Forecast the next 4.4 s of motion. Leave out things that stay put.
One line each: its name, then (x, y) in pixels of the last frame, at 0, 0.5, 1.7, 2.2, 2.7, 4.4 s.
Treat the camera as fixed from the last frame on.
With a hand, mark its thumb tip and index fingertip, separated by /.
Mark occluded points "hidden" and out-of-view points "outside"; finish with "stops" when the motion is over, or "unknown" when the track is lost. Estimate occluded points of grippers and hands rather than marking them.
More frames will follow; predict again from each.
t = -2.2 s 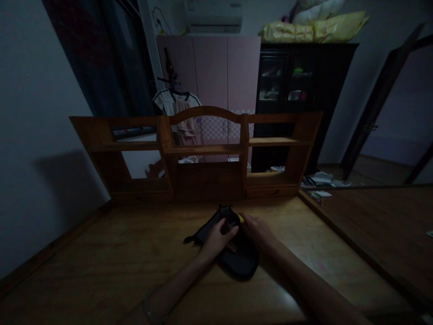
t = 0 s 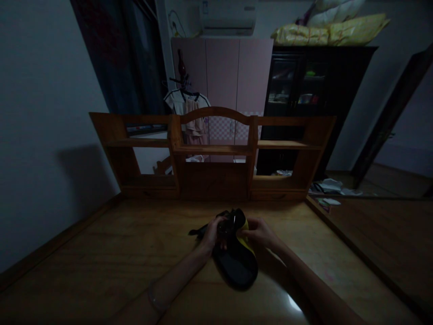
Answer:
right hand: (239, 236)/(236, 227) (235, 242)/(235, 215) (237, 242)/(236, 214) (236, 243)/(237, 218) (236, 235)/(237, 213) (240, 239)/(236, 217)

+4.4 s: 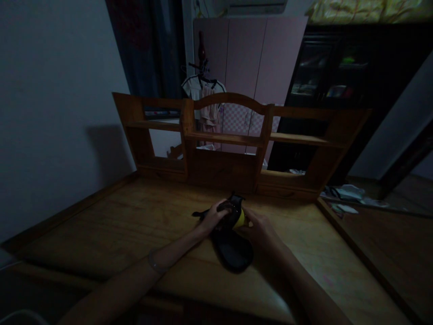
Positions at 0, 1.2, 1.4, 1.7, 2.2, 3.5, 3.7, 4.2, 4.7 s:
right hand: (239, 228)/(238, 206) (236, 231)/(237, 217) (238, 227)/(237, 218) (243, 218)/(242, 220) (242, 214)/(241, 210) (244, 219)/(243, 210) (244, 218)/(244, 211) (246, 216)/(240, 213) (240, 219)/(241, 213)

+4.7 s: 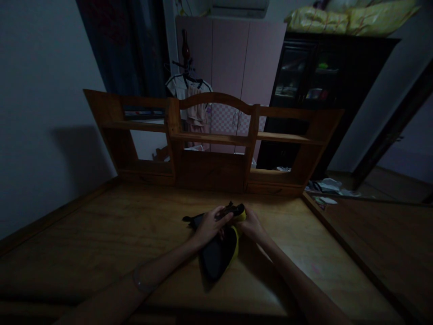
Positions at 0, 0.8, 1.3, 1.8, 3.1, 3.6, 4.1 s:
black and yellow cloth: (220, 248) (217, 246) (220, 247) (223, 247) (228, 247) (229, 246) (226, 240)
small dark figurine: (228, 213) (227, 214) (225, 212) (216, 210) hidden hidden (219, 209)
left hand: (231, 215)/(230, 212) (229, 211)/(229, 214) (226, 207)/(226, 210) (224, 209)/(220, 206) unknown
right hand: (231, 219)/(232, 213) (237, 220)/(232, 213) (234, 217)/(232, 216) (231, 219)/(230, 211) (224, 239)/(219, 217) (230, 215)/(223, 224) (228, 225)/(240, 193)

